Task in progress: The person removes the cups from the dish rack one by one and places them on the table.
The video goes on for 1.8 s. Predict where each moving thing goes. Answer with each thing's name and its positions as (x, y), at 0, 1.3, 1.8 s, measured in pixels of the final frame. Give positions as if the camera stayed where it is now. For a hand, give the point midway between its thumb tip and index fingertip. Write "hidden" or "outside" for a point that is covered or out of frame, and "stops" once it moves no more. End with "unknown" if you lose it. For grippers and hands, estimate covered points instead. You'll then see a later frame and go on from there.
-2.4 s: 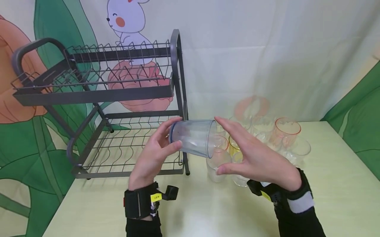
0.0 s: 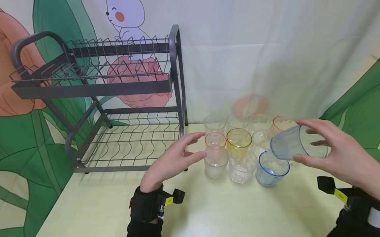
translucent blue cup: (297, 143) (299, 171) (297, 171)
left hand: (200, 140) (187, 144) unknown
right hand: (278, 137) (276, 159) unknown

